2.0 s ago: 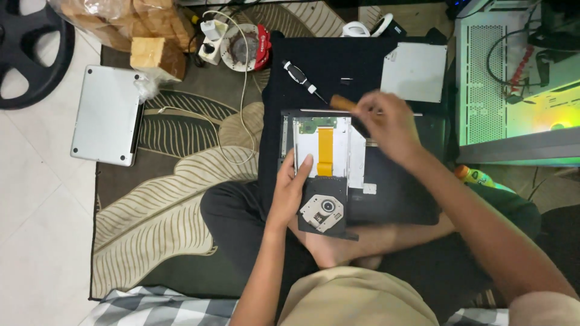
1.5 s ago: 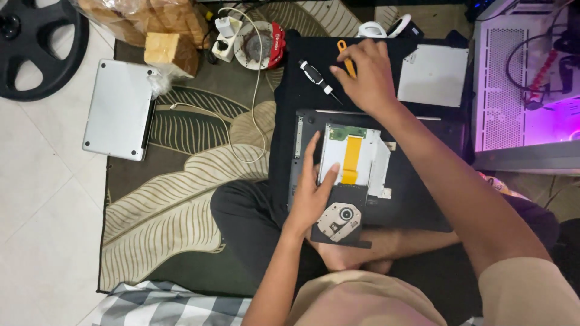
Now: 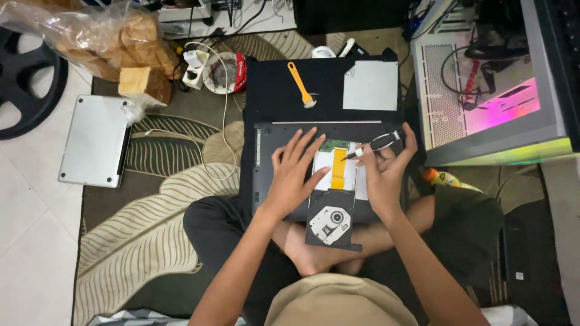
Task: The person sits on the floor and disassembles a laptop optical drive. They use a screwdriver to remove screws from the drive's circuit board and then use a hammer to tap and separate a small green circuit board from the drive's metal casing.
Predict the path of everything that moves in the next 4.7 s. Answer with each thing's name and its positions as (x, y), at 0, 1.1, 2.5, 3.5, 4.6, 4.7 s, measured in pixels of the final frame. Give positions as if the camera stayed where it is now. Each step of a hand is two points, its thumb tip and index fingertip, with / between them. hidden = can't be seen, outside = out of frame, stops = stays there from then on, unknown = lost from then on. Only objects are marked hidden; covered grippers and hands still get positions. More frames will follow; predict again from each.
black and white screwdriver: (376, 145) (372, 132) stops
left hand: (328, 170)/(325, 137) (332, 166)/(324, 137) (339, 146)/(338, 146) (338, 146)/(339, 144) (337, 149)/(335, 148) (337, 147)/(335, 148)
right hand: (370, 151)/(412, 127) (370, 138)/(400, 118) (359, 140)/(382, 115) stops

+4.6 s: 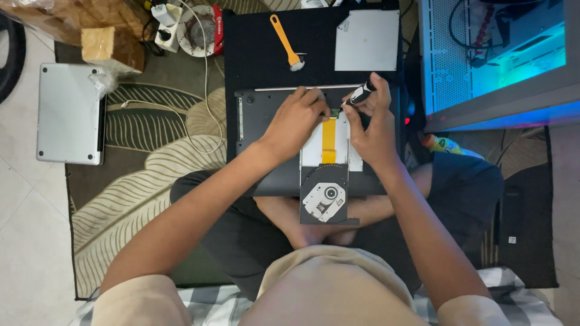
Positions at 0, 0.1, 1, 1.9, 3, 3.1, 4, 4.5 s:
small green circuit board: (330, 113) (329, 113) (330, 113) (322, 115) stops
left hand: (324, 117)/(322, 116) (325, 114)/(323, 115) (323, 116)/(322, 116) (327, 132)/(318, 105) (327, 138)/(324, 108) (327, 137)/(323, 108) (332, 145)/(321, 123) (331, 141)/(320, 122)

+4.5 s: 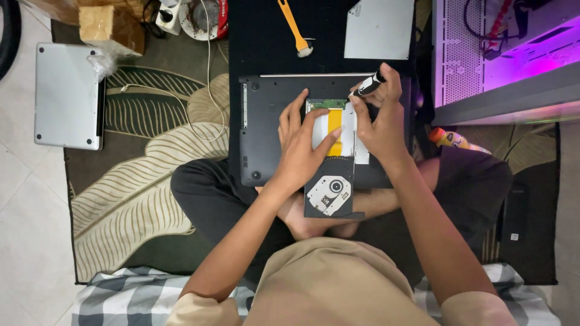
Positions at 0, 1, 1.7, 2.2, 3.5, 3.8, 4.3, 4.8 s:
left hand: (339, 132)/(328, 112) (338, 136)/(331, 110) (335, 136)/(335, 108) (337, 136)/(337, 112) (322, 118)/(317, 97) (322, 118)/(312, 91) (323, 119)/(310, 91) (321, 119)/(313, 97)
right hand: (357, 97)/(389, 65) (359, 96)/(391, 62) (359, 97)/(391, 64) (355, 96)/(385, 66) (354, 101)/(387, 71) stops

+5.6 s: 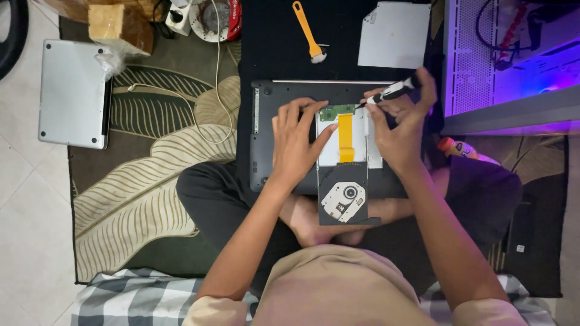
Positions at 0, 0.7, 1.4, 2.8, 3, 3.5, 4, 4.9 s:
black and white screwdriver: (391, 91) (356, 97) (309, 124) (310, 120) (310, 119) (311, 121) (313, 132) (347, 91)
left hand: (334, 125)/(325, 105) (324, 118)/(321, 99) (283, 107)/(293, 112) (291, 106)/(298, 115) (290, 106)/(297, 114) (287, 104)/(297, 109) (299, 117)/(306, 105) (321, 131)/(307, 100)
right hand: (373, 106)/(426, 72) (361, 125)/(364, 94) (337, 137)/(332, 128) outside/(412, 2) (395, 3)/(409, 3) (409, 13)/(398, 28) (320, 161)/(327, 100) (335, 103)/(366, 68)

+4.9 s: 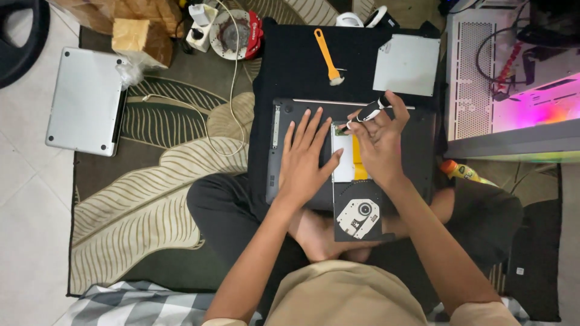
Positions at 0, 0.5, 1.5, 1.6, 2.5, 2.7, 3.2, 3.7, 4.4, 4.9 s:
black and white screwdriver: (368, 113) (352, 124) (355, 123) (353, 125) (356, 122) (356, 122) (358, 121) (360, 119) (373, 118) (347, 113)
right hand: (356, 124)/(388, 93) (344, 134)/(361, 113) (347, 134)/(366, 107) (340, 138)/(361, 111) (342, 137)/(373, 107) (343, 137)/(373, 106) (348, 133)/(376, 104) (350, 131)/(377, 101) (356, 127)/(402, 99) (349, 136)/(349, 108)

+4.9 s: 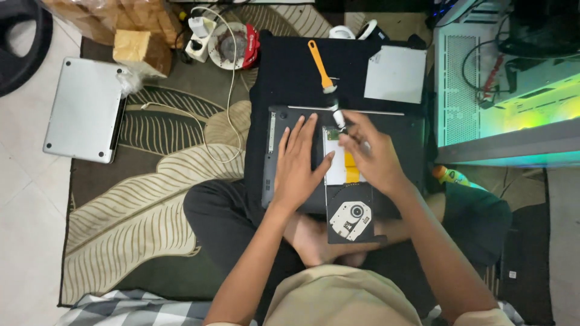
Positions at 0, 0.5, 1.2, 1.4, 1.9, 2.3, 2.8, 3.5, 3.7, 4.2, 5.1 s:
opened optical drive with yellow ribbon: (351, 184) (351, 184) (351, 184) (351, 184) (351, 184) (351, 184) (351, 184) (346, 179) (347, 180) (341, 174) (345, 178)
black and white screwdriver: (339, 118) (333, 148) (323, 139) (324, 140) (324, 139) (302, 135) (315, 133) (311, 135) (312, 134) (306, 133) (295, 130)
small green circuit board: (339, 134) (339, 134) (339, 134) (339, 134) (339, 134) (339, 134) (340, 136) (343, 122) (352, 105) (387, 164) (387, 143)
left hand: (332, 154)/(316, 116) (330, 154)/(330, 141) (321, 146)/(321, 137) (321, 145)/(321, 136) (322, 145)/(321, 136) (304, 142)/(299, 132) (329, 152)/(311, 131) (325, 148)/(310, 132) (323, 148)/(308, 132) (320, 143)/(305, 131) (298, 137)/(305, 142)
right hand: (341, 139)/(341, 112) (356, 154)/(353, 148) (428, 53)/(418, 42) (421, 34)/(424, 31) (403, 49)/(406, 45) (373, 94)/(372, 95) (343, 155)/(339, 148) (338, 124)/(336, 118) (346, 105)/(345, 101) (388, 168)/(418, 166) (394, 149)/(395, 140)

